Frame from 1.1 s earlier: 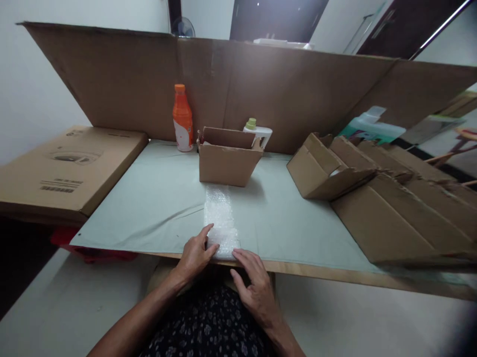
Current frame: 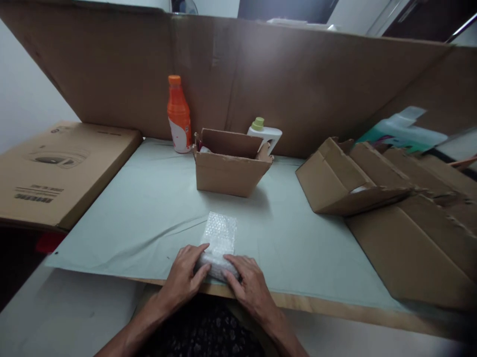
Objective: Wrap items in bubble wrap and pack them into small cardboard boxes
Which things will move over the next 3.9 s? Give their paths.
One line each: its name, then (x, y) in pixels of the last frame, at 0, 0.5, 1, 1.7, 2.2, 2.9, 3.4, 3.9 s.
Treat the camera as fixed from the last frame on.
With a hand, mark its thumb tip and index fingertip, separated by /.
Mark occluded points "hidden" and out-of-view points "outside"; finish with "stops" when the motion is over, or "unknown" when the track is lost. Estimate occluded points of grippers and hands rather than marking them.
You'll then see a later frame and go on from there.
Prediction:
clear bubble wrap strip: (218, 254) (219, 245) (218, 267) (297, 168) (242, 156) (230, 169) (238, 163) (214, 171)
small open cardboard box: (230, 168) (230, 168) (230, 168) (234, 167) (233, 165) (232, 164) (231, 172) (197, 175)
left hand: (206, 263)/(210, 246) (204, 251)/(202, 237) (222, 270)/(222, 255) (219, 166)/(225, 165) (218, 175)/(225, 175) (219, 171)/(225, 170) unknown
right hand: (225, 270)/(222, 257) (221, 250)/(220, 244) (230, 258)/(223, 240) (301, 167)/(311, 153) (248, 156)/(250, 149) (241, 171)/(237, 170) (258, 181)/(263, 167) (235, 196)/(237, 182)

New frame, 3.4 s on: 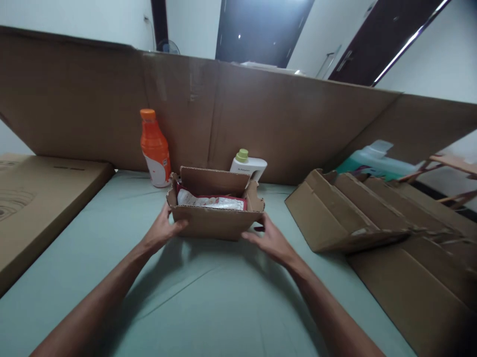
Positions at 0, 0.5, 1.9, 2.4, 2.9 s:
clear bubble wrap strip: (222, 204) (191, 227) hidden hidden hidden
small open cardboard box: (215, 210) (170, 231) outside (437, 353) (451, 341)
right hand: (246, 230)/(250, 207) (220, 267)/(222, 238) outside unknown

